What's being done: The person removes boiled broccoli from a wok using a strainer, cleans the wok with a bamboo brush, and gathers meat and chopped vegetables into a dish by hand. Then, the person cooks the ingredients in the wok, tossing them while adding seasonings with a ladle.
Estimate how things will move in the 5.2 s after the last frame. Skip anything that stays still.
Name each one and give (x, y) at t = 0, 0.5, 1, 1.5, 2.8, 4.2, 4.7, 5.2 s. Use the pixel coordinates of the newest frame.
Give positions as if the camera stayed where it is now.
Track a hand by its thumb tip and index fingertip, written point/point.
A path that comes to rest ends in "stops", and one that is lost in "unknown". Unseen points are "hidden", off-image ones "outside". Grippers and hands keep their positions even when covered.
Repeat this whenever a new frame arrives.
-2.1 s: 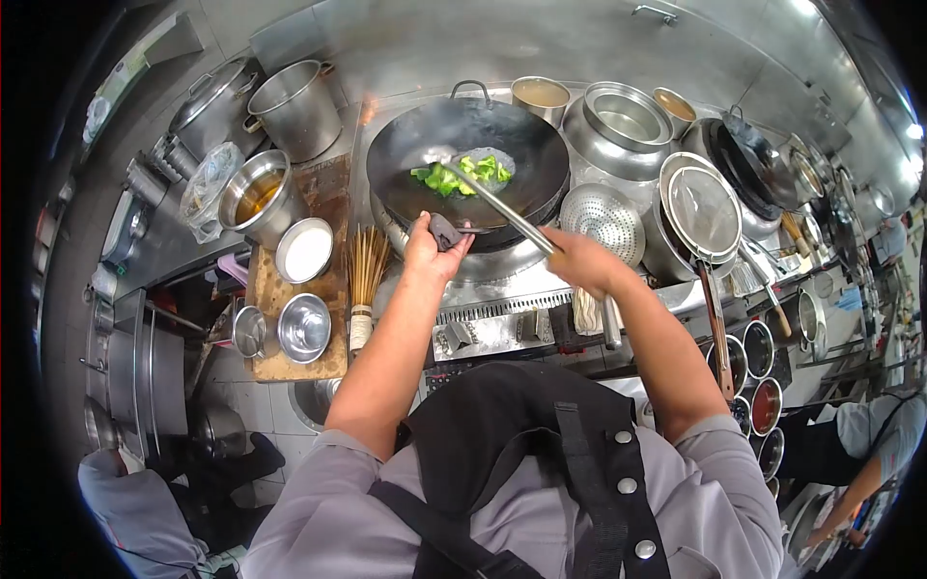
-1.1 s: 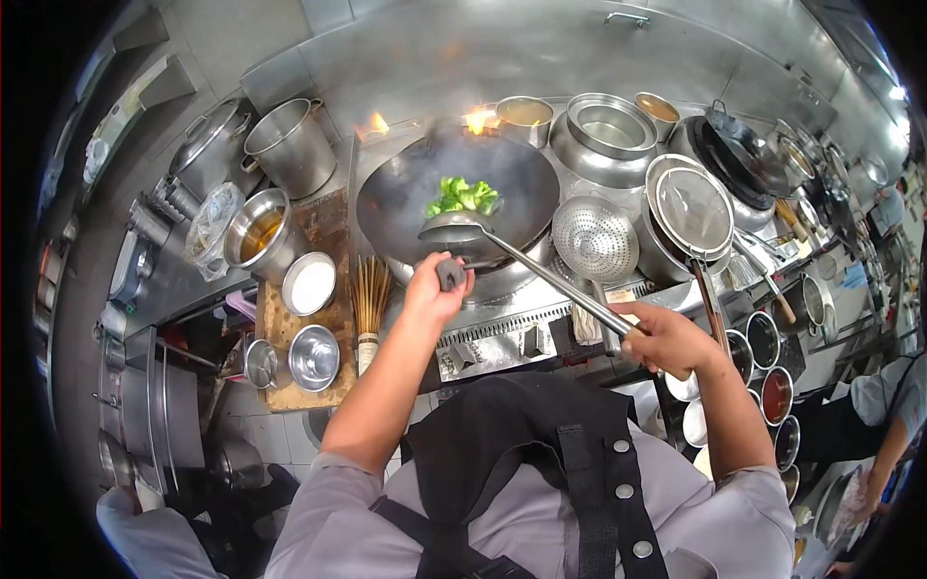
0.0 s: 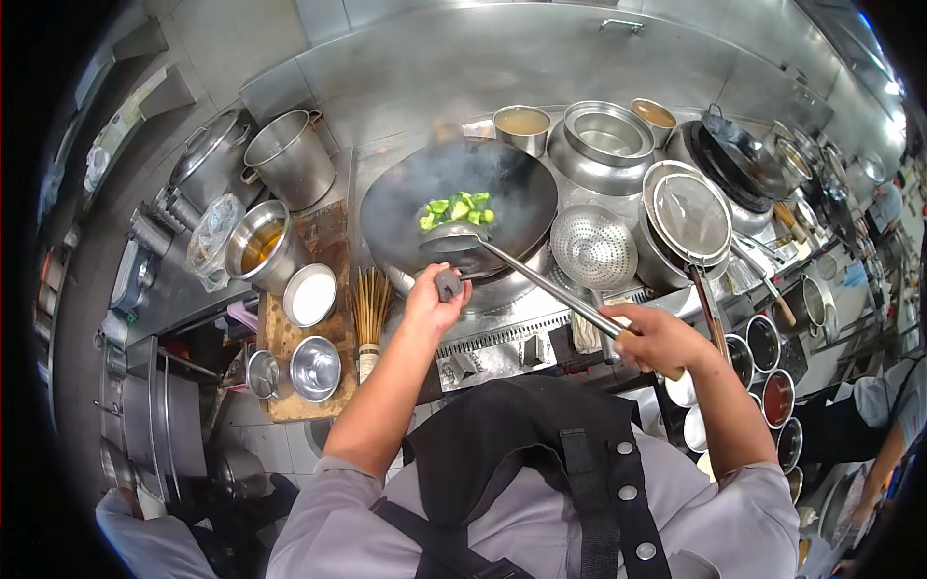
large black wok: (459, 207) (460, 209) (455, 214) (460, 233) (470, 228) (516, 259) (497, 241) (486, 214)
long steel ladle with wooden handle: (550, 288) (552, 283) (567, 255) (535, 297) (680, 575) hidden hidden hidden
green broccoli pieces: (456, 211) (462, 212) (456, 213) (467, 219) (735, 414) outside stops
dark gray cloth: (448, 285) (449, 289) (447, 292) (436, 355) (438, 313) hidden (478, 317) (461, 264)
left hand: (443, 262)/(442, 265) (445, 267)/(444, 269) (440, 266)/(440, 268) (446, 340)/(433, 326) (446, 281)/(447, 280) (485, 286)/(493, 281) (483, 268)/(490, 267) (466, 231)/(476, 235)
right hand: (615, 341)/(600, 306) (615, 336)/(599, 301) (597, 330)/(589, 296) (559, 338)/(547, 331) outside unknown

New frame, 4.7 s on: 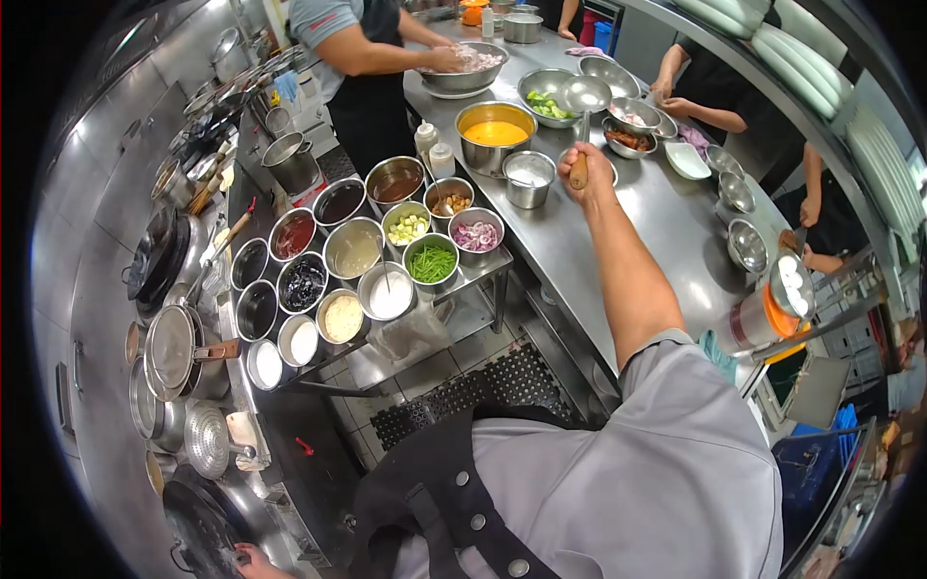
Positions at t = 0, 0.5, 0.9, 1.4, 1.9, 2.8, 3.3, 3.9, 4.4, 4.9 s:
long steel ladle with wooden handle: (582, 130) (280, 225) (228, 508) (146, 465) (147, 450) (143, 452) (200, 508) (200, 509) (209, 497) (209, 506)
dark gray cloth: (240, 557) (230, 556) (233, 553) outside outside stops
bamboo wok brush: outside outside outside outside outside outside (190, 555) (199, 546) outside (192, 556)
left hand: (223, 545)/(221, 541) (216, 547)/(219, 538) (225, 549)/(224, 545) outside outside outside (210, 571)/(200, 568) (220, 568)/(210, 563) outside outside
right hand: (576, 141)/(578, 147) (297, 382)/(281, 343) (267, 521)/(246, 507) (164, 481)/(151, 470) (149, 462)/(145, 454) (117, 450)/(119, 457) (174, 503)/(180, 505) (173, 506)/(178, 517) (205, 472)/(190, 487) (197, 515)/(197, 512)

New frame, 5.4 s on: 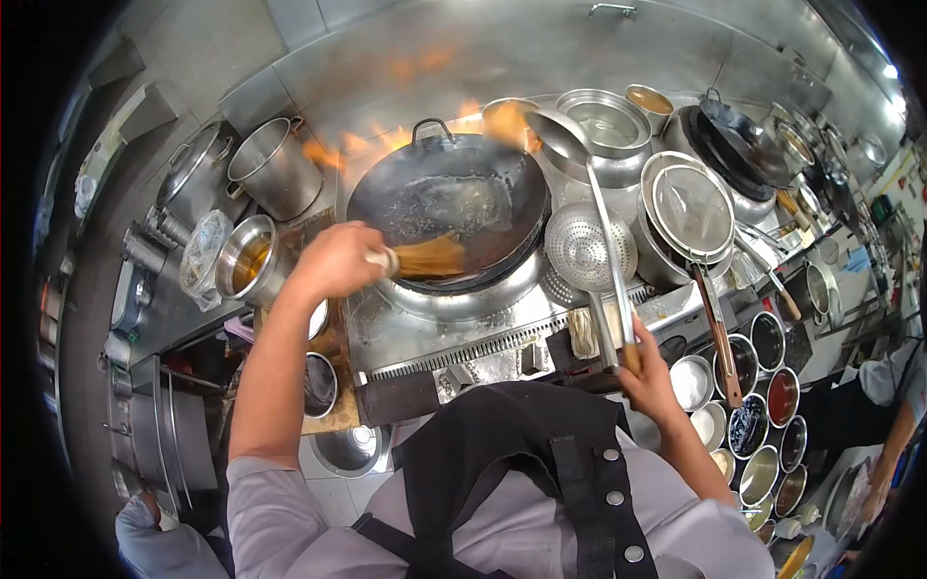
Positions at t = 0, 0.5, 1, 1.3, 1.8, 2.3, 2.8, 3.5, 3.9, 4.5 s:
long steel ladle with wooden handle: (605, 232) (612, 318) (610, 307) stops
dark gray cloth: (317, 385) (317, 385) (317, 385) (317, 385) (317, 385) (308, 374) (299, 413) (421, 285) (418, 287) (410, 301)
bamboo wok brush: (417, 259) (490, 212) (471, 169) (457, 166) (475, 172) (406, 198) (381, 236) (434, 221) (424, 227) (445, 178)
left hand: (379, 260)/(376, 243) (468, 200)/(464, 192) (466, 175)/(457, 169) (452, 167)/(454, 170) (475, 306)/(457, 261) (322, 371)/(293, 362) (280, 412)/(299, 379) (436, 311)/(430, 264) (432, 311)/(425, 265) (384, 281)/(407, 279)
right hand: (616, 367)/(632, 316) (615, 414)/(617, 396) (636, 410)/(652, 386) (615, 332)/(616, 315) (500, 216)/(496, 182) (437, 196)/(430, 188) (408, 219)/(400, 209) (461, 207)/(452, 199) (467, 220)/(448, 208) (479, 195)/(461, 177)

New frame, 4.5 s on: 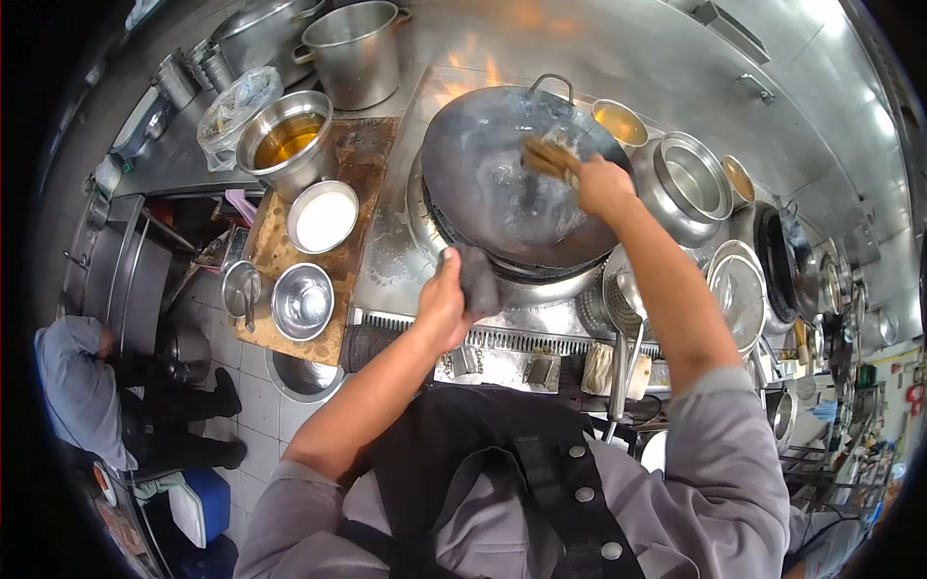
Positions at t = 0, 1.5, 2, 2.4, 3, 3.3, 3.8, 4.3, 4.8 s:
large black wok: (524, 177) (568, 150) (559, 157) (524, 178) (526, 176) stops
dark gray cloth: (477, 282) (503, 300) (484, 300) (501, 268) (522, 282) (516, 278) (515, 277) (527, 283) (383, 311)
bamboo wok brush: (558, 162) (575, 213) (509, 285) (685, 159) (590, 152) (554, 205) (532, 215) (638, 186) (408, 298)
left hand: (454, 244)/(476, 250) (509, 293)/(488, 237) (497, 291)/(466, 249) (502, 245)/(497, 242) (510, 311)/(537, 271) (506, 306)/(530, 265) (510, 305)/(528, 263) (521, 308)/(536, 264) (399, 317)/(383, 290)
right hand: (582, 197)/(572, 168) (570, 300)/(609, 265) (567, 388)/(585, 331) (703, 269)/(729, 220) (596, 189)/(608, 167) (595, 223)/(591, 197) (575, 232)/(570, 200) (646, 235)/(655, 216) (420, 374)/(423, 333)

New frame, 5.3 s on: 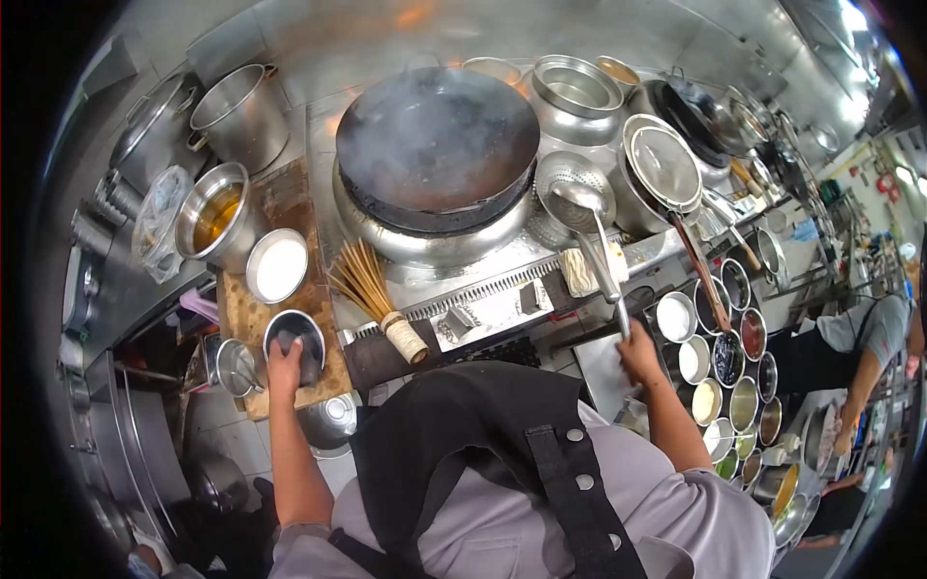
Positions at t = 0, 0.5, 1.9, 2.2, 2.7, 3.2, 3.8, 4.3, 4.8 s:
large black wok: (437, 142) (437, 142) (495, 123) (558, 126) (666, 303) stops
long steel ladle with wooden handle: (607, 258) (356, 153) (579, 172) (622, 242) (644, 304) stops
steel bowl of brown meat: hidden hidden hidden hidden (747, 552) (747, 552) (748, 554) (724, 560) (702, 569)
left hand: (296, 338)/(280, 326) (425, 357)/(415, 335) (507, 210)/(504, 194) (521, 220)/(523, 204) (563, 342)/(562, 325) (570, 349)/(578, 318) (592, 438)/(594, 431) (743, 475)/(742, 471) (782, 458)/(786, 446)
right hand: (615, 345)/(624, 318) (389, 249)/(382, 209) (629, 249)/(624, 220) (641, 327)/(647, 295) (626, 463)/(632, 463) (580, 565)/(585, 565) (734, 564)/(730, 562) (704, 570)/(701, 570) outside

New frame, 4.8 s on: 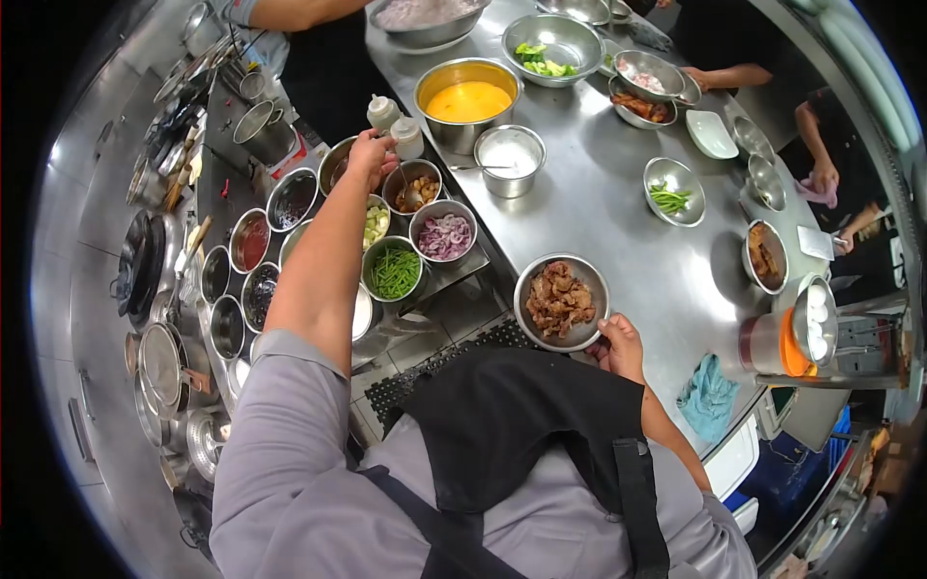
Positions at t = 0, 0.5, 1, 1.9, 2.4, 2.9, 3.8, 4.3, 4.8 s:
steel bowl of brown meat: (561, 303) (550, 288) (534, 277) (518, 261) (517, 260) (522, 261) stops
small metal spoon: (406, 185) (402, 205) (376, 205) (397, 192) stops
left hand: (393, 136)/(383, 126) (369, 201)/(375, 203) (342, 213)/(347, 214) (342, 212)/(347, 212) (389, 211)/(377, 218) (403, 217)/(388, 223) (402, 221)/(386, 231) (386, 225)/(386, 222) (379, 223)/(376, 218)
right hand: (603, 316)/(606, 327) (594, 297)/(596, 307) (576, 287)/(582, 297) (557, 271)/(562, 280) stops

